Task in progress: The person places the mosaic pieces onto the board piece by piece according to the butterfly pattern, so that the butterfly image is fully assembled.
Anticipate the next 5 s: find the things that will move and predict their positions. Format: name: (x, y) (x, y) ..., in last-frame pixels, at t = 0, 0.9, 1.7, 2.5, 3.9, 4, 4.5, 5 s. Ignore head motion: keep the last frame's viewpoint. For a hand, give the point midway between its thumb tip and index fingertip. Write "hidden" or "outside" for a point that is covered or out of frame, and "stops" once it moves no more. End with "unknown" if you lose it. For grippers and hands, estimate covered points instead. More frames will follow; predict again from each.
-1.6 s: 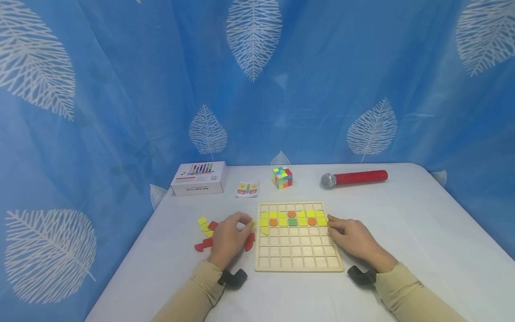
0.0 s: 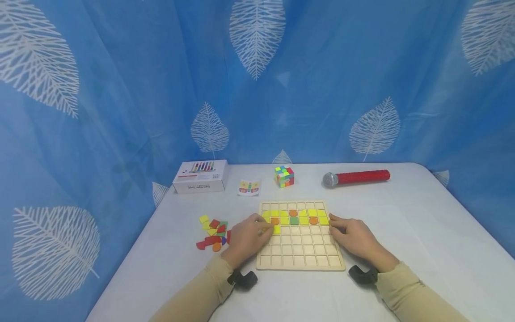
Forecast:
yellow square tile: (204, 219) (204, 219) (204, 218) (215, 211) (285, 226) stops
left hand: (274, 231) (270, 232) (202, 219) (214, 211) (284, 226) (285, 227) (287, 231) (230, 225)

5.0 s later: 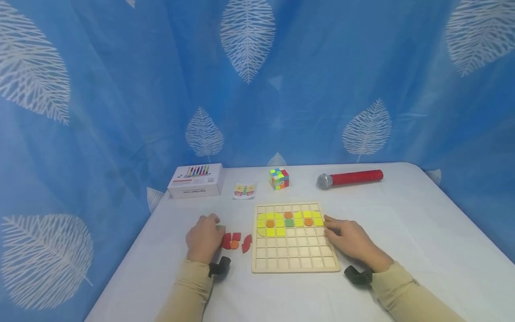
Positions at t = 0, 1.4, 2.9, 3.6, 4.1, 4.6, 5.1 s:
green square tile: hidden (222, 228) (234, 224) (288, 233) stops
left hand: (225, 228) (222, 229) (236, 225) (289, 237) (296, 236) (294, 243) (290, 245)

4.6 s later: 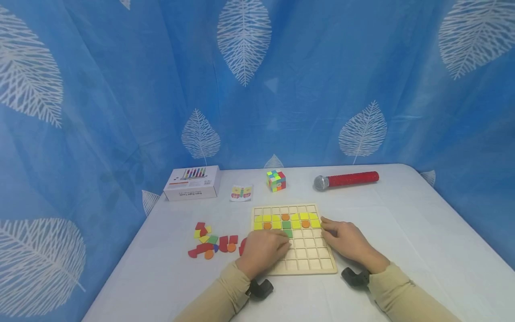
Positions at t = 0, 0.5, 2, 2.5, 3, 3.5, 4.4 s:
yellow square tile: (196, 234) (196, 234) (198, 233) (199, 231) (227, 218) (277, 226) (298, 234)
left hand: (291, 245) (287, 247) (198, 238) (195, 234) (226, 219) (277, 226) (301, 232)

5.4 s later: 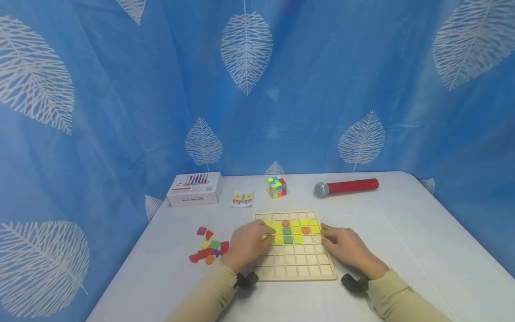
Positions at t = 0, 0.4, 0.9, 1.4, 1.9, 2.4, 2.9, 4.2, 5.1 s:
yellow square tile: (205, 245) (207, 240) (209, 235) (215, 233) (217, 233) (219, 229) (266, 228) (311, 240) (308, 239)
red quarter-circle tile: (209, 234) (209, 234) (216, 232) (223, 232) stops
left hand: (273, 236) (206, 243) (213, 235) (219, 233) (217, 233) (219, 229) (266, 229) (311, 239) (208, 244)

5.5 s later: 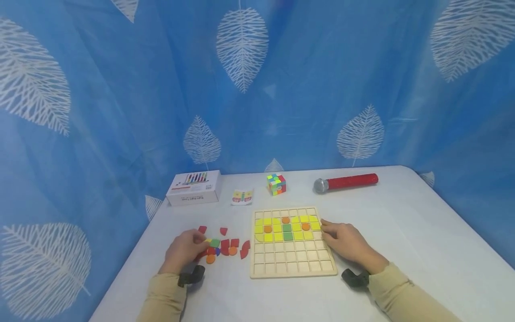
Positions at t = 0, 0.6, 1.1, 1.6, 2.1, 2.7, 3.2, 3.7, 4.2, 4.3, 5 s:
yellow quarter-circle tile: (208, 241) (210, 238) (214, 237) (232, 231) (278, 222) (316, 234) stops
left hand: (207, 247) (209, 240) (212, 239) (233, 230) (279, 223) (323, 231) (326, 234) (324, 234) (323, 235) (323, 235) (224, 227)

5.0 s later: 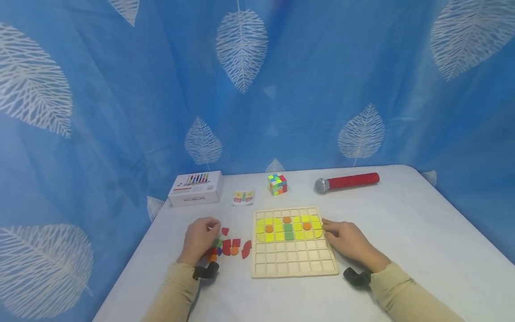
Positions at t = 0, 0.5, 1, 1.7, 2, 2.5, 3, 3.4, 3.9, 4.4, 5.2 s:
red quarter-circle tile: (224, 231) (225, 230) (225, 228) (257, 245) (260, 247) (261, 247) (260, 247) (260, 247) (260, 247) hidden hidden
red square tile: (236, 242) (236, 242) (236, 242) (236, 242) (236, 242) (236, 242) (236, 242) (237, 242) (241, 239) (268, 246) (270, 246)
left hand: (225, 227) (228, 233) (229, 230) (260, 246) (264, 247) (264, 248) (233, 228) (239, 244) (245, 242) (271, 248) (274, 258)

